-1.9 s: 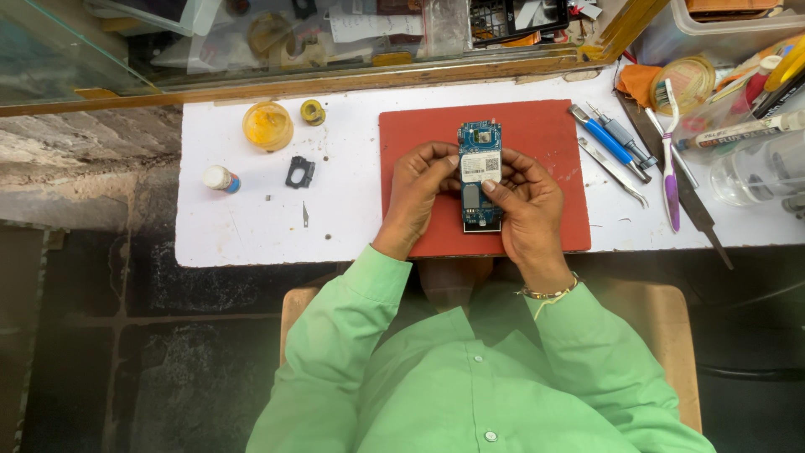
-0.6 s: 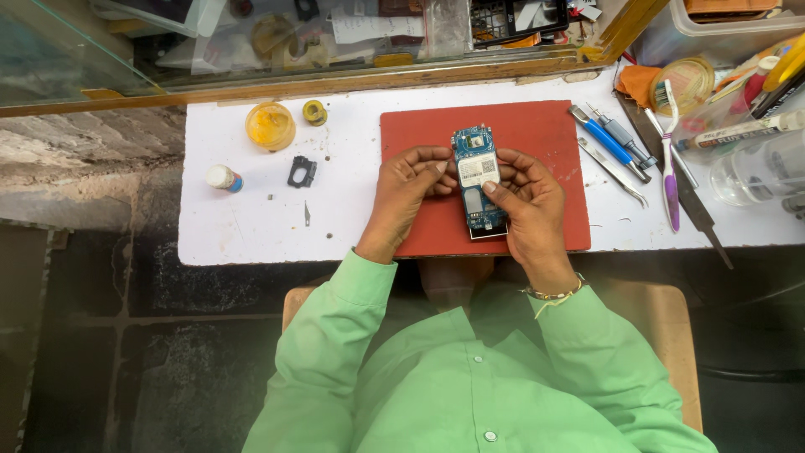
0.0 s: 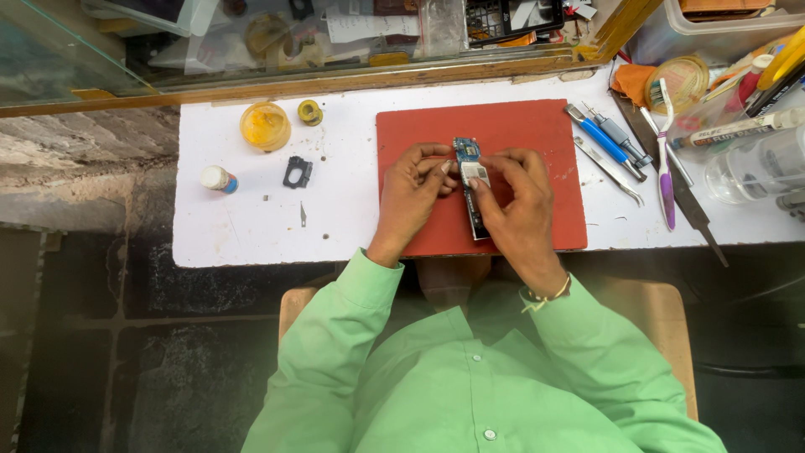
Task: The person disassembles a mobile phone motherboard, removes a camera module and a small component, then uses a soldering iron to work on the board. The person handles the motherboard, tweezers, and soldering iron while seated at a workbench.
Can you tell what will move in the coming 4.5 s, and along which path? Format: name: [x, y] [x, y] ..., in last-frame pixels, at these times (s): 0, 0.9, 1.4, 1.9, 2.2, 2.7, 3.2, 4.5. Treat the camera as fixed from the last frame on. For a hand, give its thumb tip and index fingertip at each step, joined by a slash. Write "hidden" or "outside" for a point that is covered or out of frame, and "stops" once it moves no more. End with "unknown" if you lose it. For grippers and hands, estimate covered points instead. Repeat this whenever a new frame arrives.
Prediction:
blue phone motherboard: [473, 187] [472, 206] [471, 190] [466, 191] [466, 194] stops
left hand: [446, 165]/[448, 150] [445, 165]/[445, 151] [443, 165]/[447, 156] [440, 164]/[444, 155] [441, 165]/[443, 156] [441, 169]/[443, 159] [436, 175]/[431, 163] [443, 178]/[443, 173]
right hand: [474, 183]/[484, 161] [458, 160]/[458, 156] [468, 147]/[470, 143] [461, 158]/[457, 147] [456, 158]/[456, 154] [461, 157]/[467, 155] [468, 171]/[467, 160] [478, 173]/[475, 169]

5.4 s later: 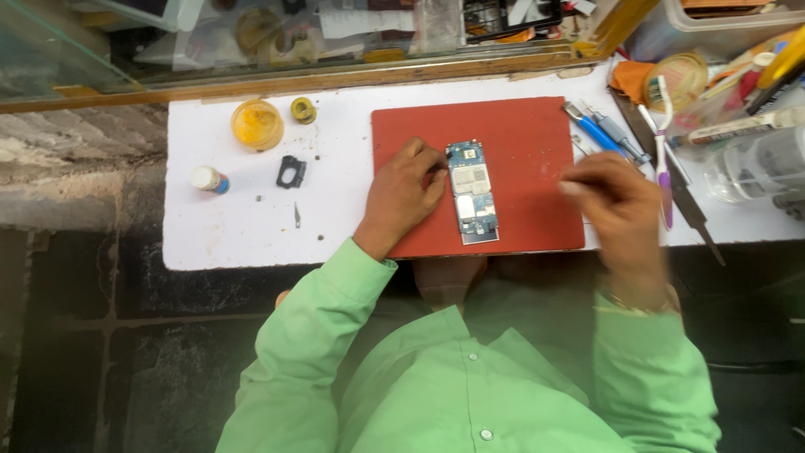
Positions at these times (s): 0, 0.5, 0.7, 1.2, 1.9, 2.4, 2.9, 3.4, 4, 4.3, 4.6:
black soldering iron: hidden hidden hidden hidden [574, 219] [527, 185] [525, 181] [525, 182] [559, 174] [578, 166] [576, 161]
right hand: [567, 192]/[570, 183] outside outside unknown

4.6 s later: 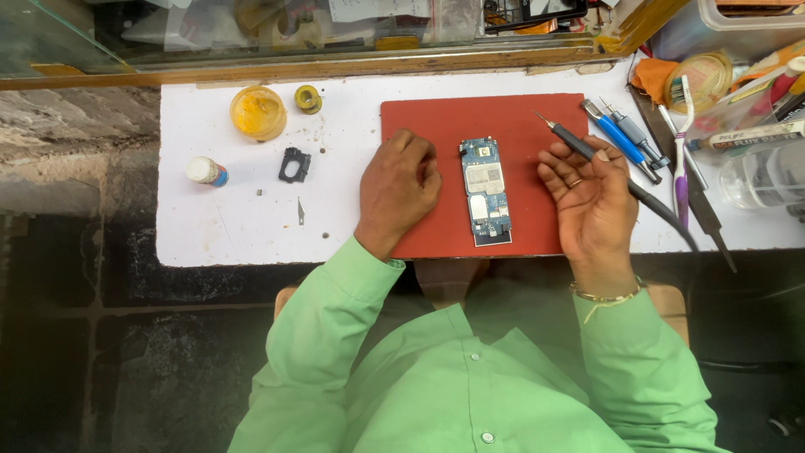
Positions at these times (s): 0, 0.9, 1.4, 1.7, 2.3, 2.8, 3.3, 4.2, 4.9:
black soldering iron: [597, 160] [549, 168] stops
small scalpel blade: [301, 211] [301, 211] [301, 211] [303, 211] [308, 209] [316, 217] [391, 232] hidden hidden
round jar of yellow flux: [258, 113] [258, 113] [258, 113] [258, 113] [258, 113] [258, 113] [258, 113] [258, 113] [358, 176]
left hand: [431, 165]/[430, 159] [417, 155]/[422, 150] [373, 181]/[361, 167] [303, 204]/[283, 195] [308, 218]/[299, 220] [312, 224]/[303, 221] [385, 241]/[370, 237] [309, 146]/[232, 118] [377, 198]/[315, 154]
right hand: [601, 156]/[587, 142] [564, 216]/[547, 197] [543, 240]/[535, 222] [592, 232]/[592, 216] [554, 260]/[552, 246] [490, 281]/[481, 270] [435, 268]/[427, 244] [469, 254]/[468, 245] [425, 210]/[427, 200]

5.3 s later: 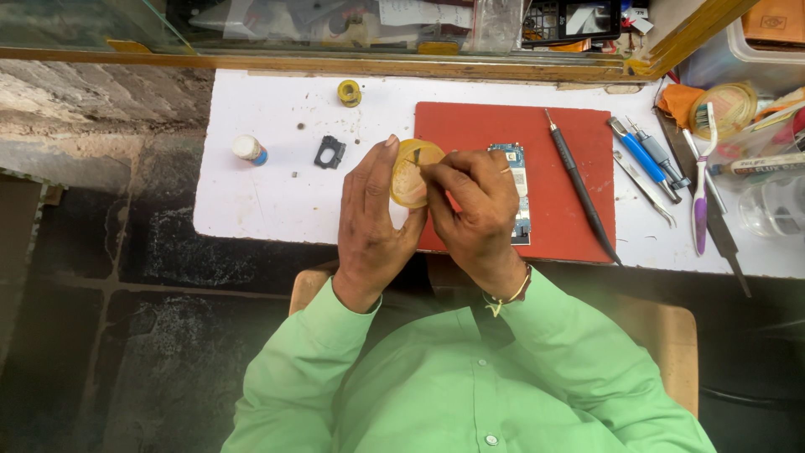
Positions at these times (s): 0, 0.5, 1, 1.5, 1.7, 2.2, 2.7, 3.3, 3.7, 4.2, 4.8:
small scalpel blade: hidden [466, 176] [482, 184] [518, 177] [505, 170] [501, 166] [502, 165] [501, 165] [501, 165] [621, 161] [607, 170]
round jar of yellow flux: [415, 174] [356, 140] [334, 128] [308, 118] [314, 112] stops
left hand: [420, 193]/[390, 140] [381, 168]/[321, 107] [366, 150]/[301, 102] [332, 137]/[277, 95] [370, 157]/[340, 124] [501, 235]/[500, 209] stops
right hand: [429, 175]/[428, 166] [482, 187]/[480, 173] [494, 197]/[499, 187] [527, 185]/[532, 180] [520, 177]/[519, 170] [513, 172]/[512, 163] [514, 171]/[512, 163] [513, 171]/[511, 164] [513, 171]/[512, 164] [625, 168]/[634, 161] [590, 192]/[604, 181]

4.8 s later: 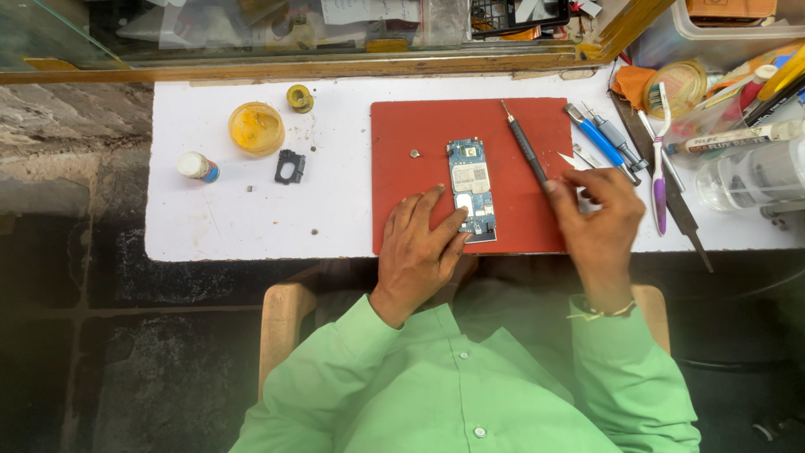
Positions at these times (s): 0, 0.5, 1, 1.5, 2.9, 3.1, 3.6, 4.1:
black soldering iron: [533, 161] [521, 218] [543, 217] [571, 240] [594, 229] [590, 235] [578, 227] [592, 227]
small yellow solder wire spool: [299, 98] [299, 98] [299, 98] [299, 98] [308, 97] [305, 96] [411, 173] [448, 198]
left hand: [466, 237]/[462, 211] [500, 243]/[498, 223] [544, 234]/[556, 236] [457, 203]/[452, 189] [308, 116]/[299, 83] [309, 105]/[303, 83] [410, 182]/[402, 170] [455, 210]/[446, 196]
right hand: [553, 185]/[566, 173] [545, 243]/[547, 226] [491, 333]/[501, 319] [618, 266]/[576, 232] [600, 228]/[593, 210] [602, 228]/[590, 221] [591, 219]/[570, 208] [572, 208]/[570, 191]

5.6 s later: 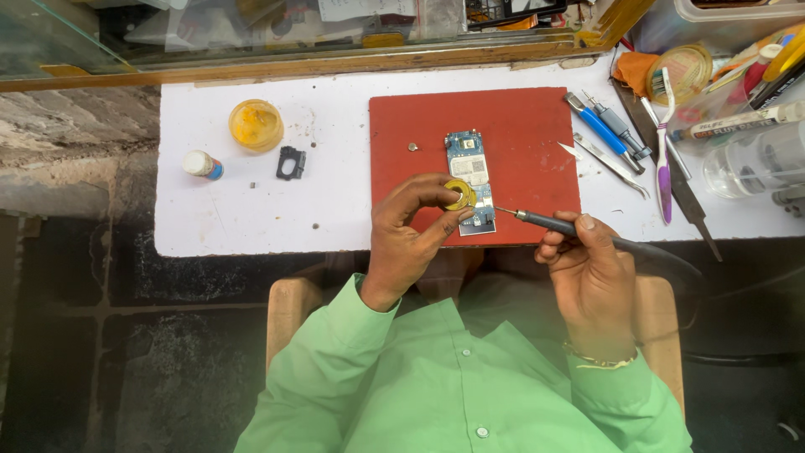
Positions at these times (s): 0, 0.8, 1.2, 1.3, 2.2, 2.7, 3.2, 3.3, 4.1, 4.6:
black soldering iron: [566, 228] [523, 225] [531, 216] [536, 212] [564, 223] [563, 223] [559, 223] [559, 223] [571, 225] [563, 217]
small yellow solder wire spool: [459, 195] [474, 228] [470, 226] [465, 223] [451, 212] [452, 212] [452, 212] [451, 212] [334, 122] [312, 110]
left hand: [466, 212]/[456, 198] [484, 249]/[478, 227] [459, 244]/[465, 225] [453, 238]/[456, 220] [445, 230]/[447, 215] [447, 231]/[449, 215] [447, 232]/[449, 217] [447, 231]/[450, 216] [348, 133]/[335, 123] [384, 139]/[371, 116]
right hand: [592, 222]/[566, 217] [497, 231]/[510, 211] [507, 227]/[523, 209] [518, 225]/[534, 205] [592, 218]/[554, 210] [585, 221]/[552, 210] [585, 222]/[551, 210] [585, 222]/[551, 210] [593, 225]/[567, 208] [559, 217]/[560, 197]

